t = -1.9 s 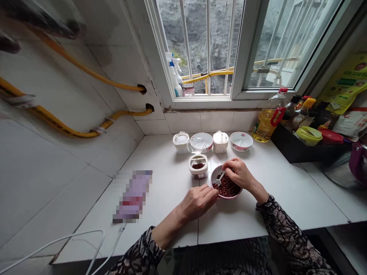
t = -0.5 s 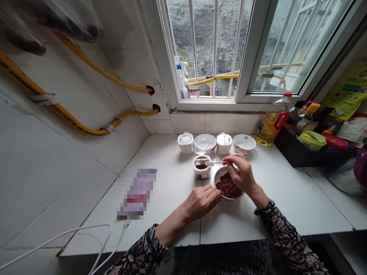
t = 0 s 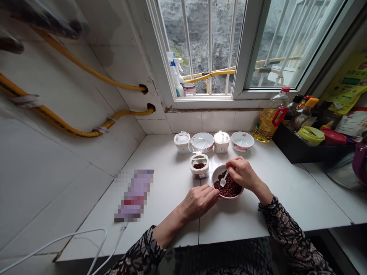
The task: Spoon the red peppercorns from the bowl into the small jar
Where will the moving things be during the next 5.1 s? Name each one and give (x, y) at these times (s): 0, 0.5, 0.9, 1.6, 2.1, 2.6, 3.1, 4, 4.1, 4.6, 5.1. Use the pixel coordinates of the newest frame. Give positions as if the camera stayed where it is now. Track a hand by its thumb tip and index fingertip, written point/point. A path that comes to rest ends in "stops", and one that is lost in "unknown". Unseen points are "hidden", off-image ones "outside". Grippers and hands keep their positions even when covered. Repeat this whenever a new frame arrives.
small white plastic spoon: (225, 177) (225, 176) (226, 175) (223, 181) (225, 176) (207, 158) (224, 171) (224, 173) (223, 169) (211, 161) (222, 180)
right hand: (229, 168)/(224, 172) (232, 165)/(228, 169) (233, 164)/(229, 168) (228, 169)/(225, 175) (233, 166)/(229, 167) (222, 158)/(217, 158) (232, 163)/(227, 167) (232, 163)/(228, 165) (231, 160)/(228, 162) (224, 160)/(217, 161) (227, 170)/(223, 175)

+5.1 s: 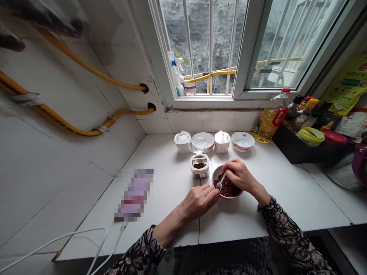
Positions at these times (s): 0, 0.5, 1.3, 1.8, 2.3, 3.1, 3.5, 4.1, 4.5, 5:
small white plastic spoon: (222, 180) (225, 175) (208, 162) (223, 183) (225, 176) (226, 175) (226, 175) (209, 158) (222, 165) (224, 179)
right hand: (228, 170)/(223, 175) (233, 165)/(229, 167) (220, 163)/(213, 164) (228, 172)/(224, 178) (233, 166)/(229, 169) (232, 164)/(229, 170) (234, 165)/(230, 169) (223, 158)/(218, 157) (234, 158)/(228, 159) (231, 169)/(227, 173)

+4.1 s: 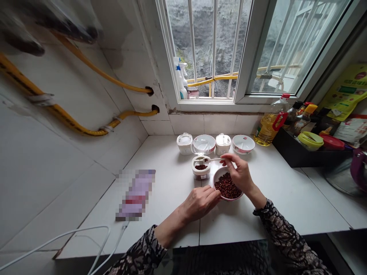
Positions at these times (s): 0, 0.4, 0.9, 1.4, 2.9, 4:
small white plastic spoon: (210, 160) (224, 166) (225, 181) (226, 178) (211, 160) (228, 176)
right hand: (225, 159)/(220, 158) (234, 160)/(229, 161) (231, 171)/(227, 175) (233, 169)/(229, 173) (225, 160)/(220, 159) (236, 166)/(233, 169)

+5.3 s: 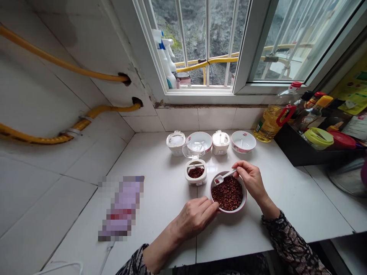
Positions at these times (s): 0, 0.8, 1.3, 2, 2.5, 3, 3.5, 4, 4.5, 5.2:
small white plastic spoon: (225, 176) (225, 178) (226, 182) (219, 171) (221, 177) (223, 187) (225, 183) (204, 171) (225, 179) (224, 183)
right hand: (235, 167)/(232, 170) (233, 175)/(227, 178) (237, 172)/(231, 177) (231, 166)/(226, 167) (234, 172)/(227, 174) (232, 177)/(226, 182) (235, 172)/(231, 174) (221, 173)/(211, 173) (235, 172)/(229, 176) (235, 172)/(230, 174)

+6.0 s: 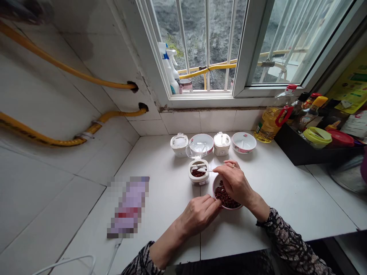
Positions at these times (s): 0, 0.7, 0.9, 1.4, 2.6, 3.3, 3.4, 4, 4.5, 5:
small white plastic spoon: (207, 171) (224, 184) (226, 182) (227, 181) (225, 185) (224, 184) (223, 186) (226, 181) (207, 171) (225, 178)
right hand: (223, 173)/(213, 174) (233, 174)/(227, 179) (236, 171)/(232, 175) (236, 170)/(233, 174) (231, 176)/(227, 181) (233, 174)/(229, 178) (232, 176)/(226, 181) (236, 170)/(233, 173) (221, 172)/(212, 173) (233, 173)/(228, 177)

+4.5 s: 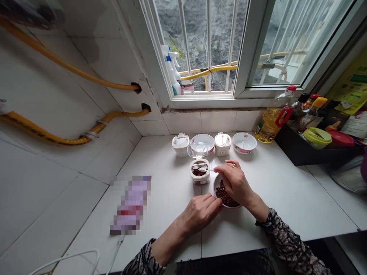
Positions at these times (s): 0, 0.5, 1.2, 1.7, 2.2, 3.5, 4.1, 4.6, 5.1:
small white plastic spoon: (208, 170) (226, 178) (227, 181) (211, 166) (222, 171) (228, 181) (207, 169) (226, 181) (226, 183)
right hand: (222, 171)/(213, 172) (233, 173)/(228, 176) (237, 170)/(233, 173) (227, 163)/(223, 163) (234, 166)/(228, 167) (236, 169)/(232, 172) (221, 171)/(212, 171) (232, 174)/(227, 179) (236, 172)/(232, 176)

